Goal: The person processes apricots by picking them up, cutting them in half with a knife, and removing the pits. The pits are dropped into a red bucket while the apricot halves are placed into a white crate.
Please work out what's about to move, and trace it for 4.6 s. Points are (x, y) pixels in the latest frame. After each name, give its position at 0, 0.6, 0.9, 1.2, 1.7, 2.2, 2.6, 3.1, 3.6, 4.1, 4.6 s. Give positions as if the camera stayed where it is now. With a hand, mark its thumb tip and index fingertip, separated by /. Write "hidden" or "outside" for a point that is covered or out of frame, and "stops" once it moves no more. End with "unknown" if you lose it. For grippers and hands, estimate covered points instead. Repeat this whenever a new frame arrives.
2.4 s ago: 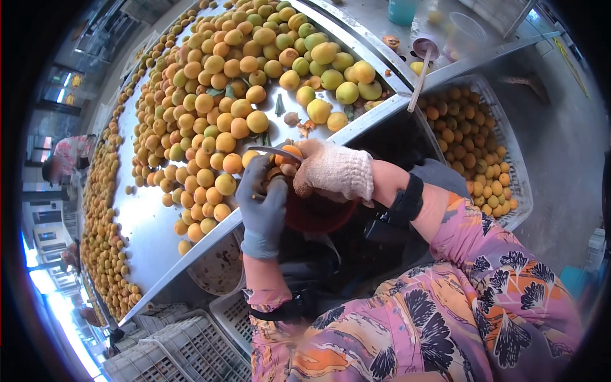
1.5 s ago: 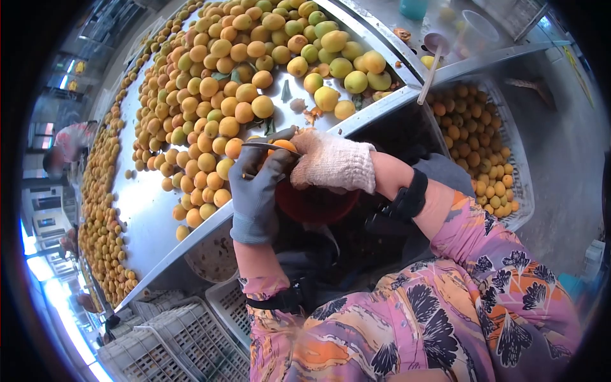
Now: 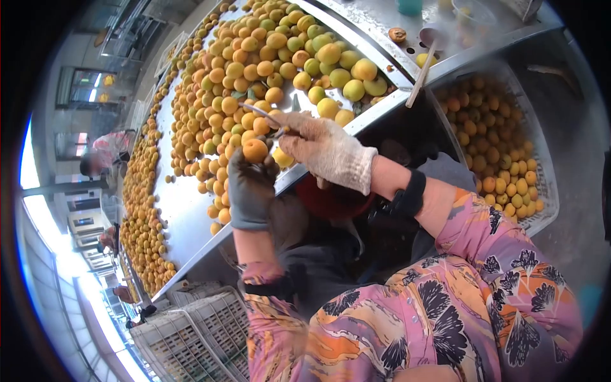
curved knife with red handle and scoop end: (275, 122) (267, 141) (265, 156) (266, 164) (273, 167) (278, 172) (267, 156) (273, 157) (286, 164) (296, 154) (290, 173)
orange apricot: (255, 150) (273, 161) (269, 172) (273, 178) (256, 170) (269, 170) (263, 164) (270, 160) (283, 165) (290, 157) (273, 163)
left hand: (272, 158)/(259, 145) (257, 154)/(270, 146) (250, 165)/(265, 159) (260, 168)/(267, 164) (258, 160)/(250, 156) (235, 165)/(269, 151) (263, 159)/(264, 149) (281, 160)/(279, 154) (296, 167)/(285, 154) (290, 170)/(283, 151) (248, 163)/(260, 143)
right hand: (284, 140)/(273, 122) (286, 163)/(279, 126) (276, 175)/(277, 142) (278, 186)/(268, 164) (285, 190)/(279, 153) (285, 193)/(277, 168) (287, 182)/(286, 169) (288, 174)/(293, 164) (295, 172)/(298, 168) (312, 182)/(311, 184) (294, 176)/(291, 166)

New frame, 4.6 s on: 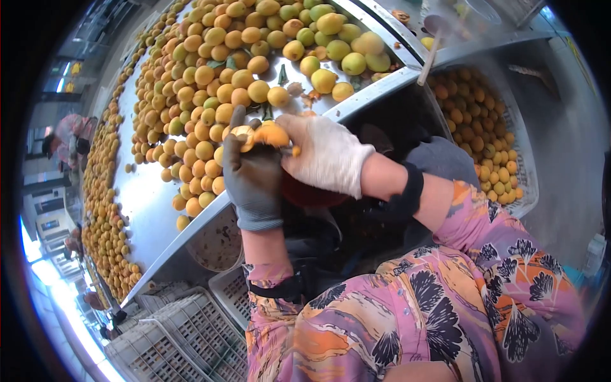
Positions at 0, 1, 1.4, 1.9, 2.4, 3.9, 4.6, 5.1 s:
curved knife with red handle and scoop end: (284, 149) (373, 34) (359, 29) (325, 54) (282, 126) (292, 57) (264, 115) (256, 137)
orange apricot: (262, 137) (317, 155) (321, 161) (292, 156) (238, 161) hidden hidden hidden
yellow apricot: (268, 131) (268, 131) (268, 131) (268, 131) (268, 131) (242, 114) (264, 137) (251, 156)
left hand: (230, 137)/(244, 114) (285, 125)/(326, 136) (321, 135)/(323, 133) (259, 128)/(304, 133) (218, 140)/(245, 129) (234, 117)/(244, 108) (254, 134)/(258, 118) (233, 144)/(248, 140)
right hand: (290, 152)/(285, 141) (327, 44)/(317, 43) (311, 43)/(304, 56) (297, 59)/(301, 78) (295, 147)/(301, 135) (301, 77)/(285, 54) (290, 140)/(281, 91) (278, 161)/(270, 124)

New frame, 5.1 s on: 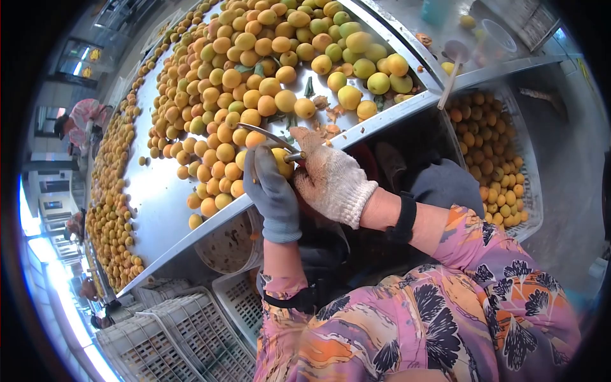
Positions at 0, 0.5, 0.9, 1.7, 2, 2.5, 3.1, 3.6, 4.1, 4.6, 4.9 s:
curved knife with red handle and scoop end: (284, 145) (290, 150) (294, 153) (281, 160) (284, 156) (283, 153) (318, 164) (300, 162) (318, 123) (311, 121) (313, 116)
yellow apricot: (282, 162) (274, 163) (274, 153) (252, 153) (258, 147) (273, 147) (298, 152) (305, 160) (294, 142) (296, 149) (281, 147)
left hand: (265, 149)/(278, 147) (280, 156)/(274, 142) (233, 151)/(271, 125) (240, 153)/(255, 127) (237, 147)/(268, 130) (249, 142)/(276, 126) (312, 151)/(304, 148) (322, 161)/(309, 148) (303, 167)/(292, 139) (310, 165)/(305, 146) (274, 152)/(268, 132)
right hand: (304, 170)/(298, 133) (302, 184)/(297, 163) (305, 173)/(312, 132) (288, 177)/(295, 136) (292, 173)/(294, 130) (293, 171)/(296, 128) (317, 172)/(317, 142) (318, 167)/(320, 163) (324, 178)/(315, 170) (313, 164)/(291, 131) (313, 162)/(292, 142)

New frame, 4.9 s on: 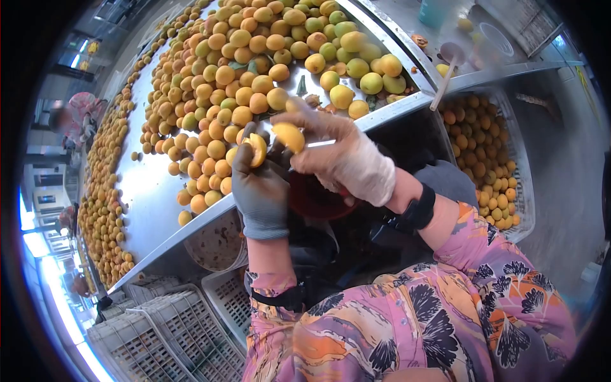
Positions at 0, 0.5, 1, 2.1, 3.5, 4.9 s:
curved knife with red handle and scoop end: (304, 113) (356, 108) (391, 97) (363, 107) (304, 136) (303, 110)
yellow apricot: (271, 144) (288, 166) (335, 173) (340, 181) (242, 174) hidden
left hand: (263, 149)/(259, 129) (256, 142)/(292, 135) (318, 143)/(347, 150) (340, 165)/(339, 144) (208, 153)/(243, 145) (254, 138)/(240, 129)
right hand: (302, 159)/(282, 139) (349, 68)/(315, 77) (380, 58)/(363, 75) (345, 101)/(334, 94) (305, 162)/(296, 149) (317, 136)/(313, 115)

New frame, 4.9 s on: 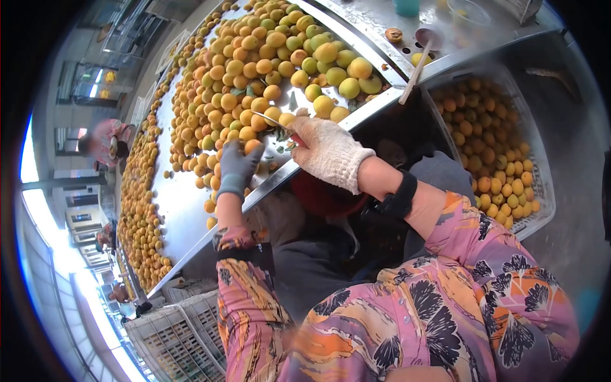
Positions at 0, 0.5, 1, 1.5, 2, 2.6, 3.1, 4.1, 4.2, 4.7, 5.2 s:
curved knife with red handle and scoop end: (282, 128) (273, 130) (276, 141) (271, 153) (271, 165) (257, 150) (269, 164) hidden hidden hidden (283, 129)
reddish-orange apricot: (253, 147) (271, 153) (277, 157) (270, 171) (253, 163) (247, 157) (264, 160) (275, 160) (277, 159) (287, 157) (280, 151)
left hand: (258, 153)/(246, 146) (267, 153)/(272, 131) (257, 151)/(274, 147) (271, 160)/(267, 156) (226, 163)/(255, 143) (253, 156)/(249, 136) (260, 158)/(265, 151) (285, 164)/(279, 151) (288, 165)/(282, 152) (288, 169)/(285, 154) (275, 160)/(278, 148)
right hand: (295, 148)/(292, 130) (287, 151)/(275, 122) (287, 161)/(284, 130) (278, 175)/(271, 155) (270, 178)/(279, 144) (270, 169)/(278, 139) (279, 172)/(282, 138) (302, 179)/(294, 159) (295, 179)/(291, 165) (289, 179)/(284, 172) (285, 167)/(279, 152)

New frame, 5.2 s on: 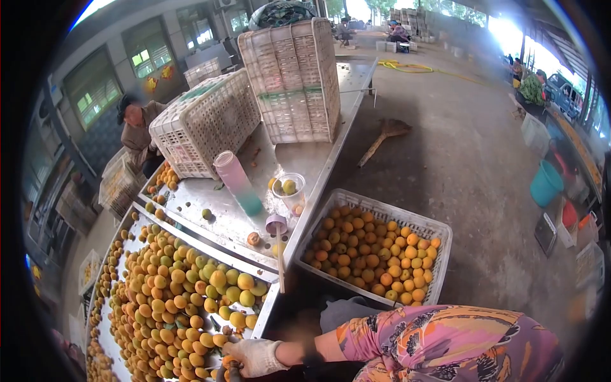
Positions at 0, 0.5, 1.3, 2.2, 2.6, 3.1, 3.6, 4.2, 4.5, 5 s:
curved knife with red handle and scoop end: (221, 349) (222, 343) (241, 328) (232, 308) (229, 314) (233, 330) (227, 346) (247, 379) (226, 351) (228, 350)
reddish-orange apricot: (229, 363) (225, 367) (245, 372) (260, 370) (263, 371) (276, 376) (247, 374) outside outside hidden
left hand: (229, 370)/(226, 362) (222, 376)/(226, 367) (244, 364)/(236, 358) (238, 360)/(251, 356) (265, 364)/(246, 356) (274, 365)/(261, 352) (224, 367)/(236, 359) outside/(217, 379) outside outside
right hand: (239, 371)/(229, 364) (227, 365)/(210, 358) (229, 332)/(214, 327) (219, 311)/(217, 328) (219, 315)/(220, 334) (215, 322)/(223, 335) (226, 358)/(219, 354) outside/(253, 377) (226, 365)/(226, 361) (234, 358)/(217, 347)

